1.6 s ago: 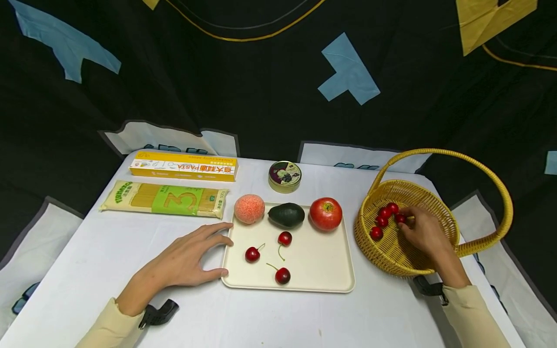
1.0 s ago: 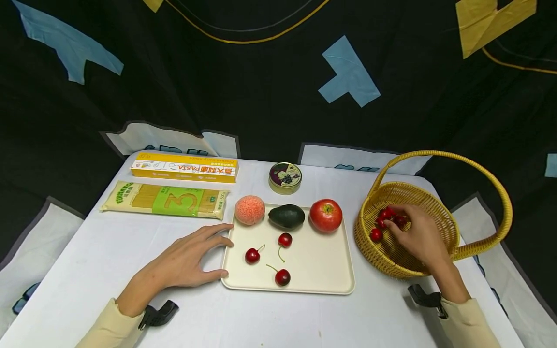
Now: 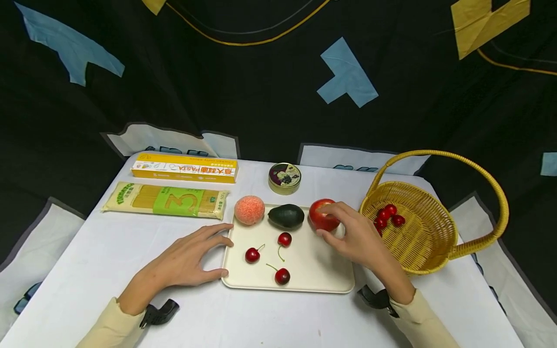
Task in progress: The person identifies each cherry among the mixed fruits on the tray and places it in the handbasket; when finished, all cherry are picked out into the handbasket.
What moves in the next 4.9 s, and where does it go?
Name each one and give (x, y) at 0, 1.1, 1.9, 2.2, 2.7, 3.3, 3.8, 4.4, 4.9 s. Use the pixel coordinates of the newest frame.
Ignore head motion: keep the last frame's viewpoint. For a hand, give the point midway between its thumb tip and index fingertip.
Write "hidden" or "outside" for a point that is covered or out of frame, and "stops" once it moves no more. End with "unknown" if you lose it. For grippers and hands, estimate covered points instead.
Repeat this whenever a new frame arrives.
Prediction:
red cherry: (284, 239) (284, 241) (290, 244) (299, 239) (328, 230) (366, 220) (384, 215) (395, 219) (395, 220)
right hand: (311, 223) (276, 245) (282, 246) (290, 241) (321, 232) (359, 221) (377, 218) (386, 221) (386, 221)

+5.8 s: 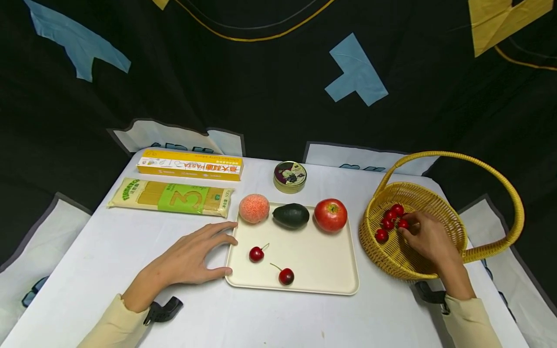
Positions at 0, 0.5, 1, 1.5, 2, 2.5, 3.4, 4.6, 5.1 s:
red cherry: (286, 276) (286, 276) (286, 276) (286, 276) (286, 276) (286, 276) (286, 277) (328, 244) (365, 229)
right hand: (393, 225) (393, 225) (388, 219) (357, 218) (323, 226) (297, 247) (277, 280) (319, 248) (357, 232)

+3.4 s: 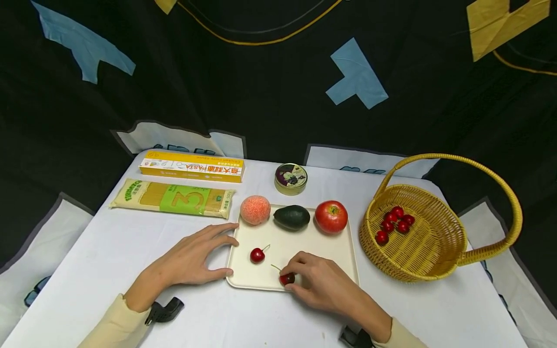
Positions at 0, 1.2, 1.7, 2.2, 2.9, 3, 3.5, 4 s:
red cherry: (286, 277) (329, 245) (366, 230) (391, 223) (400, 228) (401, 229) (402, 232) (400, 235)
right hand: (277, 280) (320, 248) (357, 233) (383, 227) (390, 231) stops

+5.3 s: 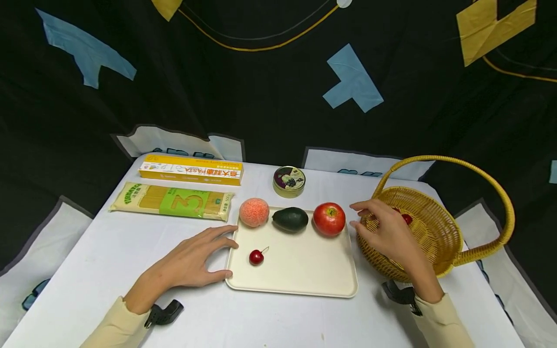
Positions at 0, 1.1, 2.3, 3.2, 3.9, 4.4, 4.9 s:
red cherry: (256, 257) (256, 257) (260, 264) (289, 243) (347, 230) (378, 230) (389, 236)
right hand: (345, 217) (269, 244) (253, 264) (281, 245) (339, 230) (368, 231) (379, 237)

